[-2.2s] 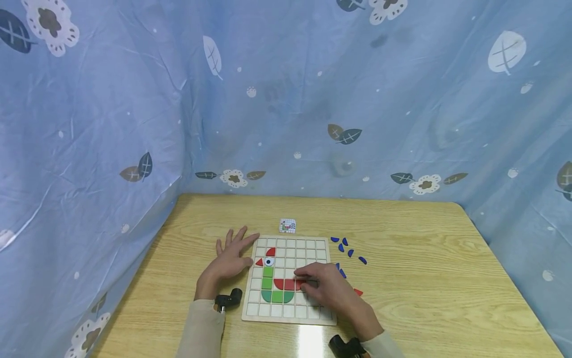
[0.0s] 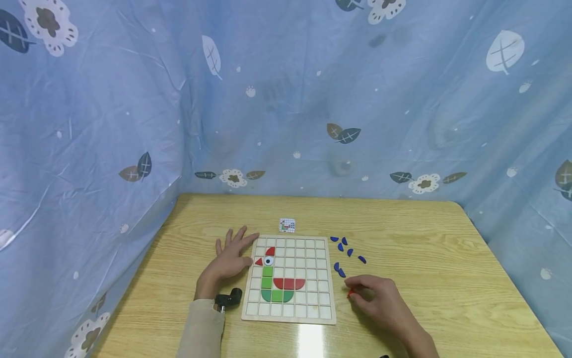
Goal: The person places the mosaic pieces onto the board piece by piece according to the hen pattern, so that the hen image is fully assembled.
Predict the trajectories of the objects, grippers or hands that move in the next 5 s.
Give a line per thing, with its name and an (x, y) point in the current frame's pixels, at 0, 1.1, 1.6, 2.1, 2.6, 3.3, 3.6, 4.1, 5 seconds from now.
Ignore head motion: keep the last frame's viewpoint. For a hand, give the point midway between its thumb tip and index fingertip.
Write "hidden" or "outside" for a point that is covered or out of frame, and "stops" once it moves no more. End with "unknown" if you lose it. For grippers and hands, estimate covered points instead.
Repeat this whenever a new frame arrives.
red triangle mosaic piece: (350, 293) (279, 305) (276, 307) stops
right hand: (351, 293) (276, 307) (269, 311) (268, 315) (269, 313) (316, 283) (341, 273) (342, 273) (325, 268)

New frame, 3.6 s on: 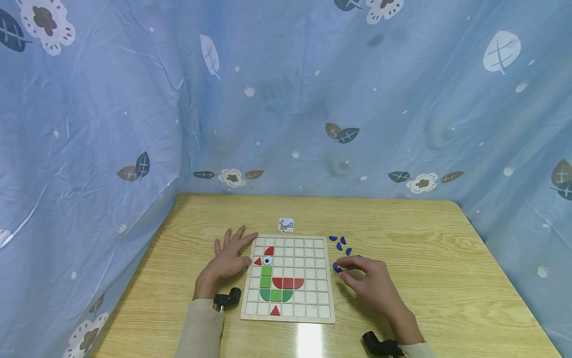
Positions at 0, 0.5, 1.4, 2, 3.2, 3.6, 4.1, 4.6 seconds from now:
blue semicircle mosaic piece: (336, 266) (336, 266) (324, 266) (300, 272) stops
right hand: (340, 272) (341, 272) (324, 268) (297, 274) (326, 269) (337, 277) (343, 273) (332, 267)

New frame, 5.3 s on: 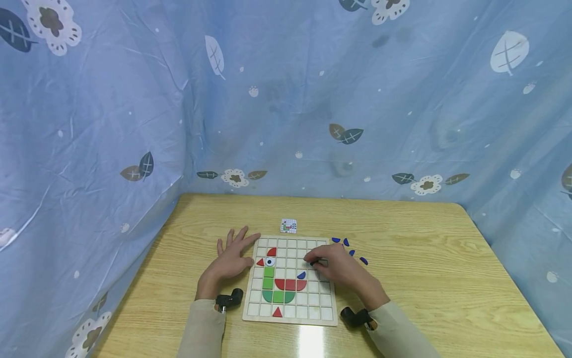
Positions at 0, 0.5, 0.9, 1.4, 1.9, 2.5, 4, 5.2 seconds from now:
blue semicircle mosaic piece: (364, 261) (364, 261) (365, 262) (366, 264) (368, 265) (361, 275) (323, 273) (312, 276)
right hand: (310, 266) (308, 267) (328, 261) (362, 257) (370, 263) (360, 272) (322, 275) (335, 260)

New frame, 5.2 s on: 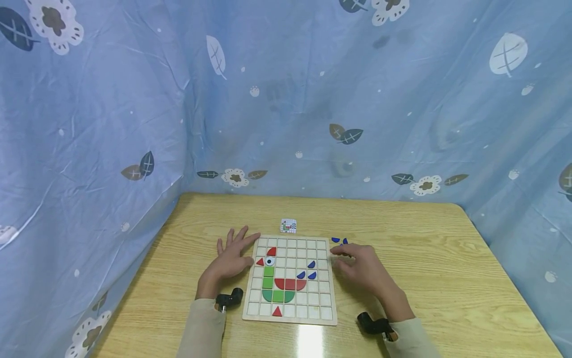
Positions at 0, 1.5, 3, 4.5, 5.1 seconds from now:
blue semicircle mosaic piece: hidden (344, 272) (310, 286) stops
blue semicircle mosaic piece: (342, 248) (342, 248) (342, 248) (338, 245) (327, 260)
right hand: (335, 260) (342, 275) (308, 290) (340, 245) (328, 261)

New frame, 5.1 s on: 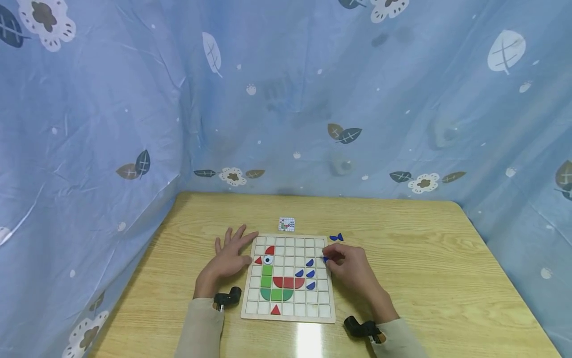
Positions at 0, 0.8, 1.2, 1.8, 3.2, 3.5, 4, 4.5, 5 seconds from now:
blue semicircle mosaic piece: (341, 237) (341, 237) (341, 237) (341, 237) (340, 245) (337, 258) (320, 272) stops
right hand: (326, 259) (318, 263) (317, 263) (322, 258) (341, 245) (338, 259) (320, 273) (319, 273) (337, 245)

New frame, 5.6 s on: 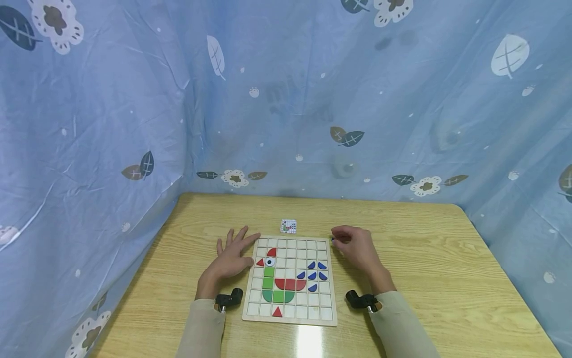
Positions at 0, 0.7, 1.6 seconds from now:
blue semicircle mosaic piece: (334, 239) (337, 252) (324, 287)
right hand: (335, 237) (338, 252) (325, 288)

